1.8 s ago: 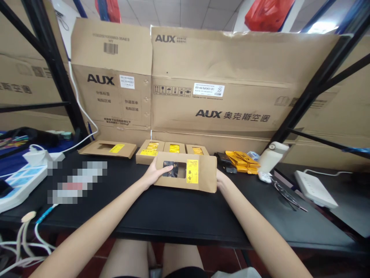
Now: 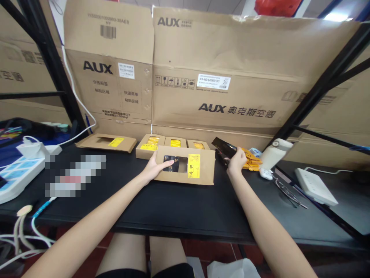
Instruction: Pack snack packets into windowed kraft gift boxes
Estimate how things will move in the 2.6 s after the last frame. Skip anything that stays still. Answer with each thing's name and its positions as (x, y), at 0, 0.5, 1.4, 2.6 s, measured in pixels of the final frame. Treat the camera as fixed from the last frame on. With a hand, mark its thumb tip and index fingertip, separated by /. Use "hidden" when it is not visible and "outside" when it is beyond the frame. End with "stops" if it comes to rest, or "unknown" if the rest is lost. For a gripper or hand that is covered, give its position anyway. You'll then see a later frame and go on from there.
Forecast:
windowed kraft gift box: (184, 166) (184, 165) (182, 159) (180, 156)
black snack packet: (224, 148) (223, 155) (177, 158) (173, 154)
left hand: (172, 161)/(167, 149) (172, 160)/(166, 148) (170, 156)/(167, 150) (169, 153)/(167, 149)
right hand: (240, 147)/(233, 148) (234, 143)/(233, 156) (201, 160)/(201, 156) (197, 161)/(198, 155)

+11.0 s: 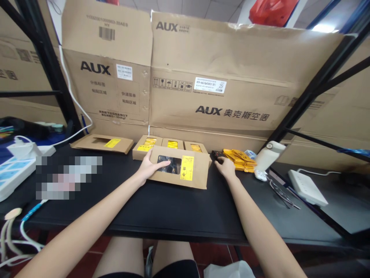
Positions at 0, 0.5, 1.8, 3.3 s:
black snack packet: (217, 157) (218, 156) (218, 148) (207, 161)
right hand: (216, 161)/(218, 158) (219, 164)/(219, 159) (229, 150)/(228, 151) (202, 156)/(203, 154)

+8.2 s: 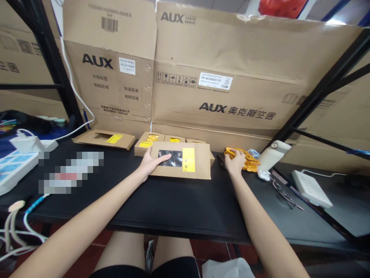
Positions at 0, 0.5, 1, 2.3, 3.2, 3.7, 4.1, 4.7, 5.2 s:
black snack packet: (221, 161) (221, 161) (222, 160) (213, 173) hidden hidden hidden hidden hidden
right hand: (227, 155)/(228, 151) (221, 159)/(226, 155) (220, 162)/(221, 158) (209, 167)/(203, 162) (199, 160)/(198, 154) (194, 163)/(194, 156) (195, 159)/(195, 155) stops

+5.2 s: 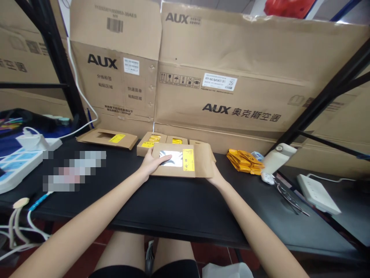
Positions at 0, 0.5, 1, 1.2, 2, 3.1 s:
windowed kraft gift box: (181, 161) (179, 155) (178, 154) (178, 155) (180, 157) (182, 159)
right hand: (198, 160)/(196, 155) (198, 161)/(199, 155) (195, 167)/(195, 157) (194, 167)/(195, 156) (193, 172)/(196, 153) (197, 162)/(195, 156)

